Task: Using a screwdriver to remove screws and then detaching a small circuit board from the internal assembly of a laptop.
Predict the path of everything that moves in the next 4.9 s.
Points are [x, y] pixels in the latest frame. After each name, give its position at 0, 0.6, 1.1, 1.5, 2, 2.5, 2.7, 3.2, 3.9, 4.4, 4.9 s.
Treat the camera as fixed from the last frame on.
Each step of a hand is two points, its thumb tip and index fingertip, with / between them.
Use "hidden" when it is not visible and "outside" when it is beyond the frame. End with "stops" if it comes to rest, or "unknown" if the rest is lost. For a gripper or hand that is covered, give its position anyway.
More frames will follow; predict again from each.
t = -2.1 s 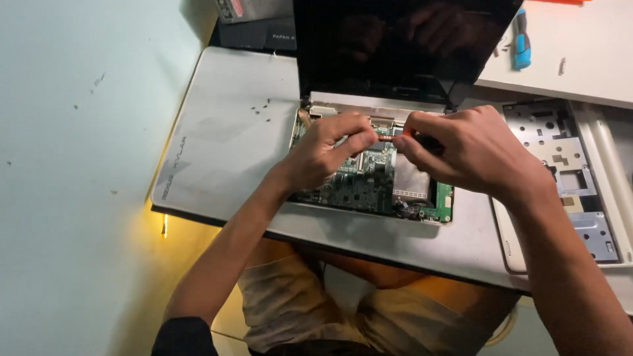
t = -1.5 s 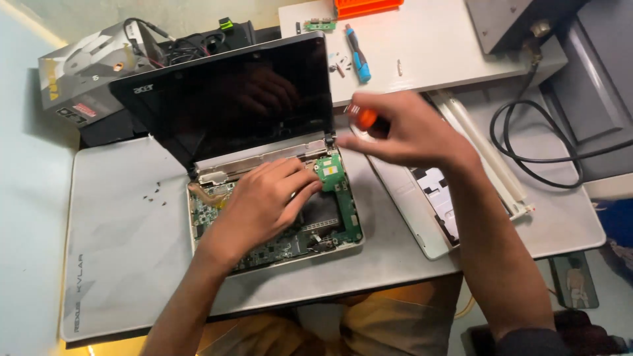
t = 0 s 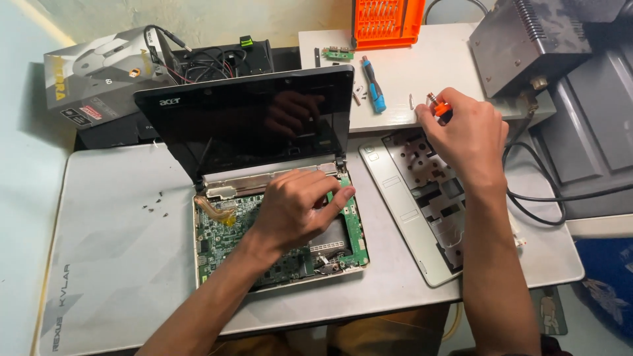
orange and black screwdriver: [444, 112] [320, 173] [330, 195] [331, 197] [323, 185] [308, 175] [301, 178] [306, 186] [343, 168] [372, 245] [366, 249]
small metal screwdriver bit: hidden hidden hidden hidden outside [348, 154] [340, 158] [337, 173] [289, 162] hidden hidden
left hand: [353, 192]/[334, 204] [325, 169]/[347, 167] [325, 180]/[335, 192] [325, 181]/[335, 202] [312, 168]/[327, 192] [325, 178]/[337, 164] [318, 178]/[329, 170] [317, 184]/[329, 182] [313, 175]/[313, 164] [346, 267]/[351, 261] [340, 259]/[350, 262]
right hand: [427, 107]/[437, 117] [322, 178]/[305, 141] outside outside outside [357, 151]/[357, 149] [347, 159]/[346, 154] [348, 178]/[345, 171] [352, 174]/[349, 160] [358, 250]/[372, 241] [354, 251]/[368, 244]

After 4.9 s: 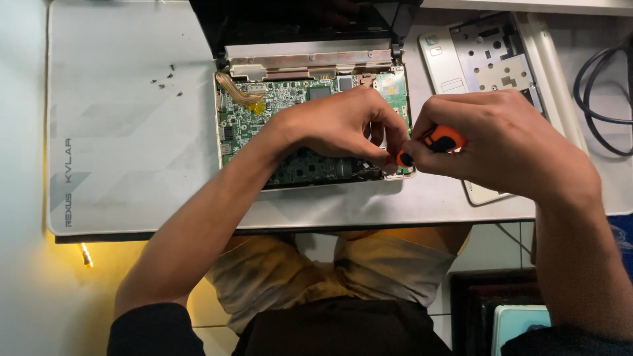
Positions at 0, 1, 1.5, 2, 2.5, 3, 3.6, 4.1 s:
orange and black screwdriver: [425, 149] [405, 163] [452, 123] [444, 153] [481, 124] [444, 111] [556, 6] outside
small metal screwdriver bit: hidden hidden [395, 140] [397, 146] [396, 129] [395, 110] [472, 41] outside
left hand: [389, 160]/[399, 165] [394, 154]/[390, 156] [405, 134]/[392, 154] [405, 144]/[383, 158] [391, 99]/[381, 114] [401, 108]/[383, 115] [402, 89]/[381, 107] [399, 106]/[375, 118]
right hand: [410, 150]/[431, 143] [400, 172]/[409, 162] [438, 133]/[443, 120] [458, 158]/[439, 157] [436, 108]/[464, 135] [409, 114]/[406, 105] outside outside

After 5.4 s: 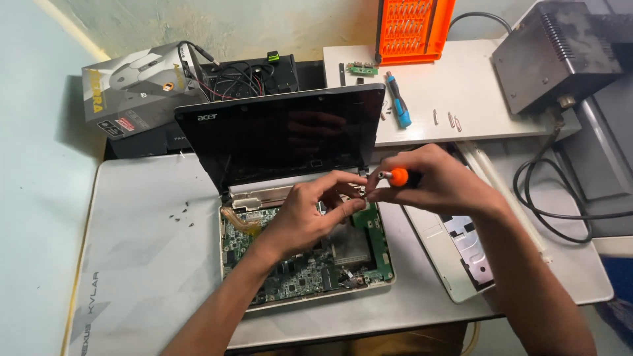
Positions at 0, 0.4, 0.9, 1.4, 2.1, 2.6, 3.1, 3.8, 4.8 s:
orange and black screwdriver: [408, 178] [402, 190] [381, 190] [379, 192] [373, 189] [378, 194] [400, 273] [402, 274] [374, 278]
small metal screwdriver bit: [366, 194] [349, 183] [348, 184] [344, 185] [340, 183] [336, 181] [365, 285] [365, 285] [357, 289]
left hand: [363, 205]/[367, 181] [343, 190]/[354, 173] [347, 187]/[346, 177] [347, 184]/[345, 174] [339, 188]/[338, 178] [344, 197]/[345, 177] [353, 210]/[349, 208] stops
right hand: [367, 202]/[372, 195] [374, 196]/[362, 174] [369, 192]/[361, 186] [365, 192]/[357, 189] [366, 202]/[354, 183] [364, 205]/[358, 179] [391, 290]/[386, 277] [390, 286]/[386, 275] [372, 278]/[392, 279]

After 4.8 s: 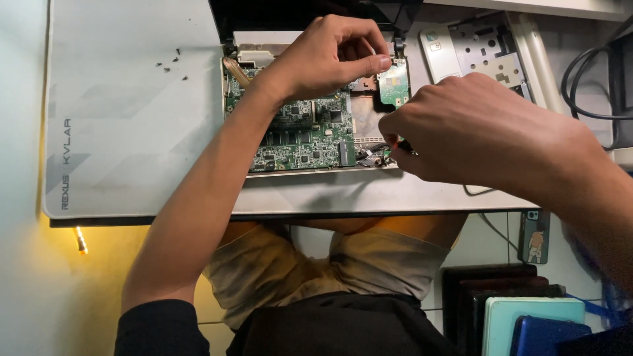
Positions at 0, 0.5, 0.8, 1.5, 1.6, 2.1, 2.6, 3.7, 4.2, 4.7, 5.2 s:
orange and black screwdriver: [404, 146] [427, 87] [428, 36] [394, 74] [396, 73] hidden hidden hidden [435, 68] [403, 91] [404, 92]
small metal screwdriver bit: [382, 158] hidden hidden hidden hidden hidden hidden hidden hidden hidden [369, 78]
left hand: [390, 64]/[384, 64] [402, 65]/[387, 102] [389, 31]/[372, 68] [386, 44]/[370, 68] [382, 48]/[366, 73] [379, 58]/[370, 74] [380, 59]/[370, 78] [382, 60]/[363, 87] [355, 49]/[347, 69] [372, 59]/[369, 63] [370, 80]/[367, 73]
right hand: [402, 146]/[423, 148] [411, 103]/[412, 87] [411, 46]/[401, 34] [386, 76]/[388, 71] [386, 70]/[387, 66] [383, 65]/[391, 62] [381, 70]/[392, 78] [392, 69]/[404, 75] [406, 64]/[415, 60] [388, 86]/[397, 75] [386, 82]/[395, 74]

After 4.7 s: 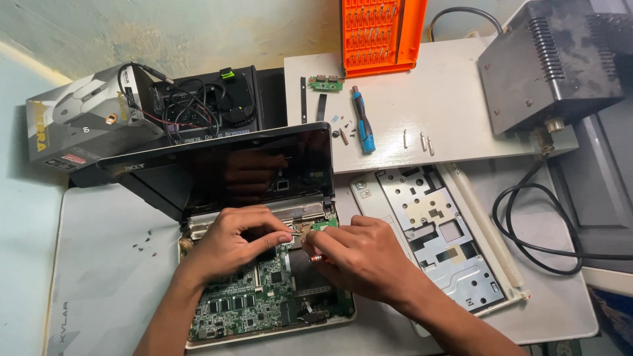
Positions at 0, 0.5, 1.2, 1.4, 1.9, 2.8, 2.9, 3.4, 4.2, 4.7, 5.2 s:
orange and black screwdriver: [325, 258] [324, 262] [328, 262] [345, 244] [502, 161] [439, 170] [427, 173] [427, 174] [357, 226] [338, 232] [336, 235]
small metal screwdriver bit: [405, 138] [405, 138] [405, 138] [405, 138] [405, 138] [405, 138] [405, 138] [406, 150] [313, 217] [293, 227] [301, 227]
small metal screwdriver bit: hidden [297, 245] [302, 246] [348, 216] [465, 139] [441, 140] stops
left hand: [289, 240]/[291, 238] [293, 254]/[290, 247] [294, 250]/[294, 246] [286, 237]/[289, 233] [285, 234]/[287, 231] [283, 235]/[285, 234] [283, 236]/[285, 234] [283, 236]/[285, 234] [294, 236]/[296, 230] [284, 227]/[288, 224] [292, 230]/[298, 226]
right hand: [314, 251]/[315, 248] [309, 250]/[311, 251] [313, 259]/[322, 252] [328, 242]/[331, 234] [477, 148]/[483, 156] [424, 160]/[424, 136] [415, 166]/[412, 137] [408, 167]/[411, 160] [327, 212]/[324, 209] [325, 226]/[311, 214] [325, 240]/[310, 212]

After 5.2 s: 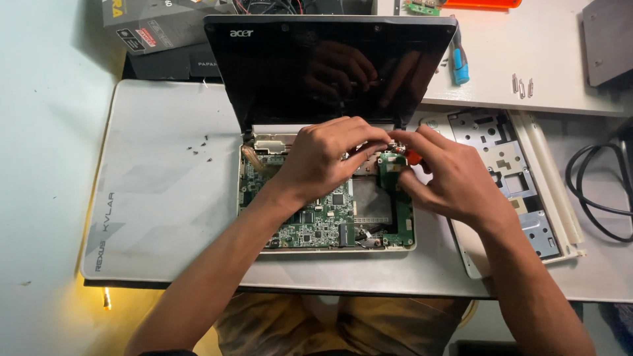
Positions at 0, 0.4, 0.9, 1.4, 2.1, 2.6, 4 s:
orange and black screwdriver: [419, 162] [436, 152] [421, 157] [424, 158] [424, 155] [426, 171] [419, 239]
small metal screwdriver bit: [390, 144] [394, 131] [379, 135] [379, 139] [380, 144] [381, 165] [389, 252]
left hand: [384, 144]/[394, 139] [387, 141]/[398, 132] [369, 133]/[374, 128] [369, 138]/[374, 133] [371, 146]/[375, 142] [380, 165]/[384, 161] [392, 248]/[395, 245]
right hand: [405, 166]/[393, 137] [412, 148]/[401, 125] [406, 161]/[400, 140] [407, 159]/[401, 139] [410, 158]/[400, 144] [413, 176]/[402, 161] [410, 253]/[414, 244]

